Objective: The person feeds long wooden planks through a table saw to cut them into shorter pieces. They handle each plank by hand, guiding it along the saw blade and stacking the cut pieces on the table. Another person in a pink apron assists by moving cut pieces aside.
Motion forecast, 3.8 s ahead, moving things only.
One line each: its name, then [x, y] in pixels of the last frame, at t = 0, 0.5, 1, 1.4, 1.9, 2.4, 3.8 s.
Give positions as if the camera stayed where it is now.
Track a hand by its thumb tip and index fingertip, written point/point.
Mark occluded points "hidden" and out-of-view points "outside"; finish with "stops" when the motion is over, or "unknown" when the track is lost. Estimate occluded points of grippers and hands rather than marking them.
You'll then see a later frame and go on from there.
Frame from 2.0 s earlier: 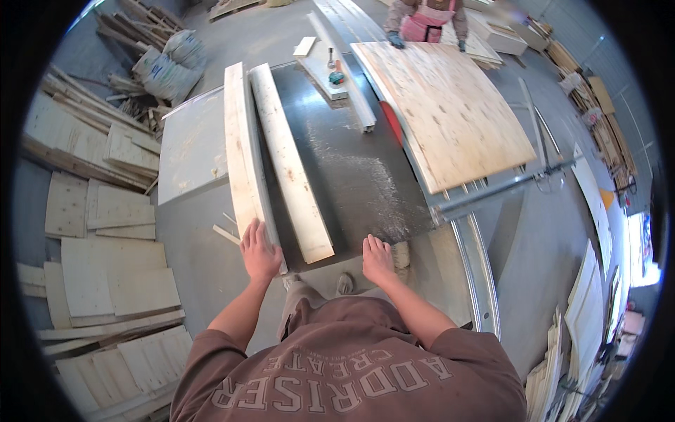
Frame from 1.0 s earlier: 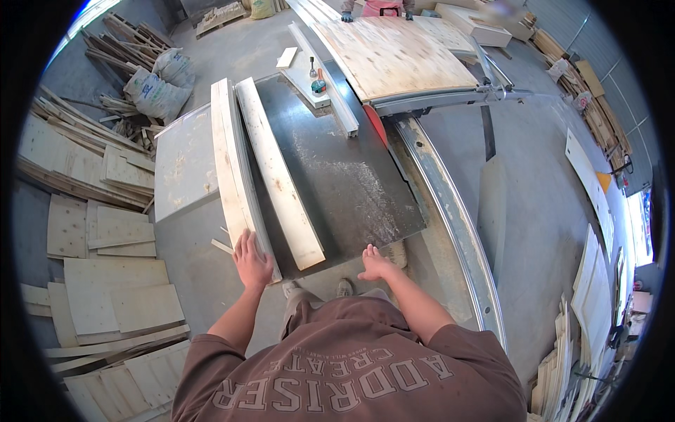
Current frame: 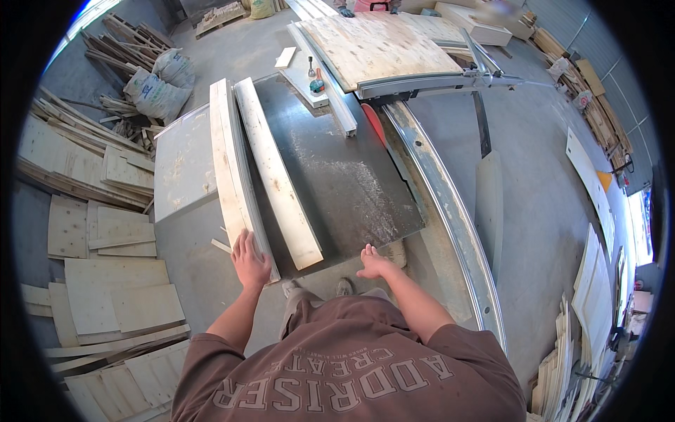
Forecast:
narrow plywood strip: hidden hidden hidden hidden hidden [348, 109] [384, 167]

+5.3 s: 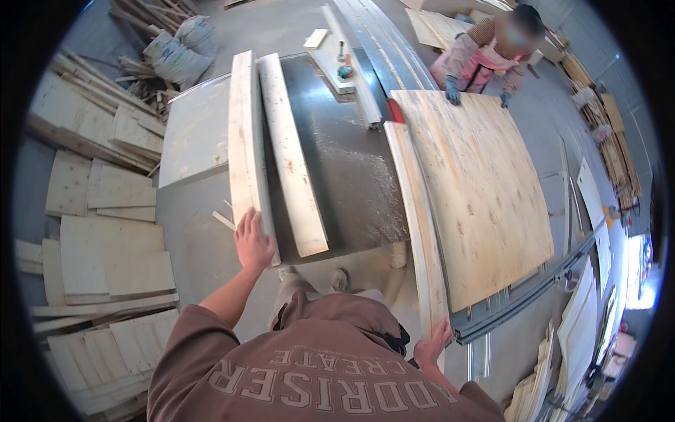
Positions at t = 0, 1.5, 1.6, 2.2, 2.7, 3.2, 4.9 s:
narrow plywood strip: [420, 222] [286, 150] stops
right hand: [424, 338]/[446, 315] [315, 241]/[324, 221] [316, 244]/[322, 223] [356, 268]/[360, 245] [349, 276]/[359, 247] unknown

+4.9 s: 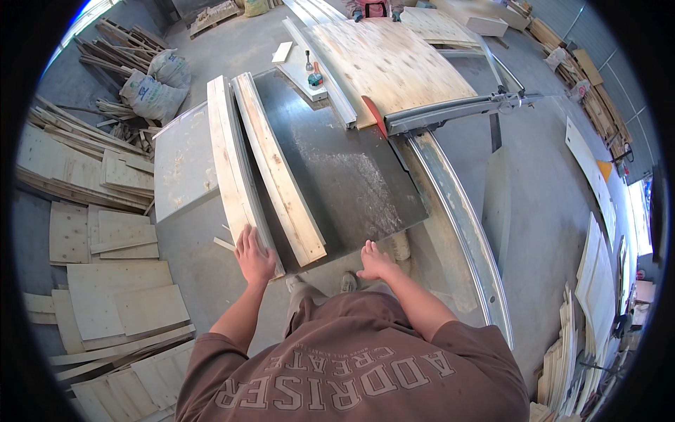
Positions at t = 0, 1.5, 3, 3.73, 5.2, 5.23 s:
tall stack of plywood strips: [231, 176] [231, 176] [231, 176] [230, 172] [253, 264] [253, 264]
long plywood strip: hidden [386, 160] [406, 191] [269, 162] [285, 239] [289, 238]

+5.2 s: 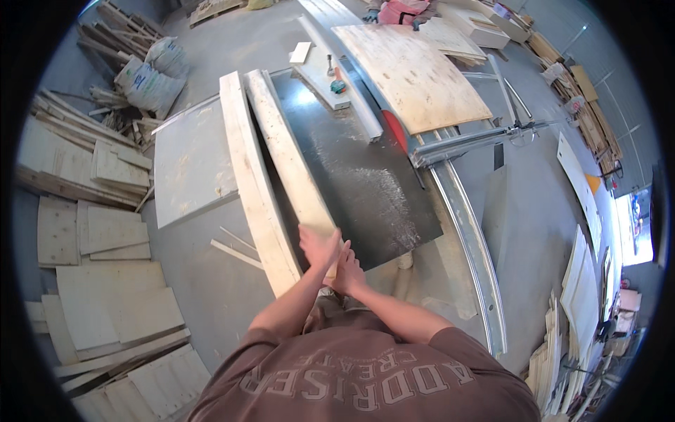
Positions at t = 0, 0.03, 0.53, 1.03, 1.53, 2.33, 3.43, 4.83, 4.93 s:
long plywood strip: [290, 167] [294, 166] [308, 177] [310, 185] [312, 190] [311, 189] [293, 173] [280, 175] [280, 175]
left hand: [339, 228]/[302, 221] [341, 223]/[300, 220] [342, 240]/[311, 225] [350, 247]/[314, 225] [346, 287]/[346, 266] [344, 284]/[342, 266] [247, 213]/[257, 211] [342, 268]/[319, 250] [344, 267]/[320, 248]
right hand: [329, 278]/[354, 241] [331, 280]/[356, 244] [341, 290]/[364, 260] [357, 289]/[356, 259] [365, 288]/[352, 271] [364, 288]/[347, 266] [308, 183]/[307, 178] [409, 240]/[410, 238] [410, 239]/[410, 239]

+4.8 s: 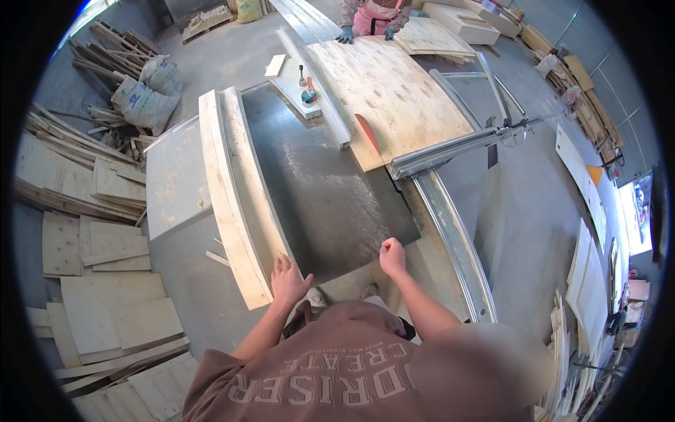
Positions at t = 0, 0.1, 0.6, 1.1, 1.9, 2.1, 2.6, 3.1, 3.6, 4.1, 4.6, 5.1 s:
long plywood strip: [343, 114] [343, 114] [343, 114] [369, 165] [391, 209] [392, 211] [399, 227] [331, 179] [239, 187] [244, 188] [250, 191] [252, 194]
left hand: [310, 277]/[289, 259] [312, 276]/[289, 257] [306, 274]/[286, 258] [326, 265]/[313, 251] [385, 258]/[376, 251] [389, 248]/[380, 247] [406, 282]/[407, 278] [344, 214]/[343, 212] [278, 224]/[260, 194] [283, 219]/[267, 193] [280, 234]/[270, 215] [280, 224]/[271, 203]
right hand: [383, 247]/[385, 245] [386, 245]/[387, 246] [384, 238]/[387, 242] [398, 233]/[405, 244] [415, 285]/[413, 292] [419, 295]/[417, 303] [441, 340]/[439, 342] [413, 292]/[413, 297] [285, 279]/[285, 284] [289, 280]/[289, 287] [444, 370]/[410, 274] unknown

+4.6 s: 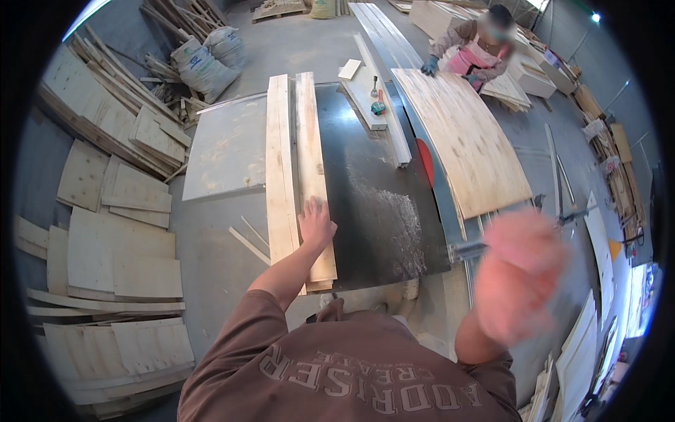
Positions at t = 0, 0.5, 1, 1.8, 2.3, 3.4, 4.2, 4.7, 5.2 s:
left hand: [328, 224]/[323, 203] [330, 214]/[326, 193] [328, 213]/[322, 194] [309, 257]/[301, 241] [307, 255]/[301, 241] [307, 254]/[301, 241] [304, 252]/[299, 242] stops

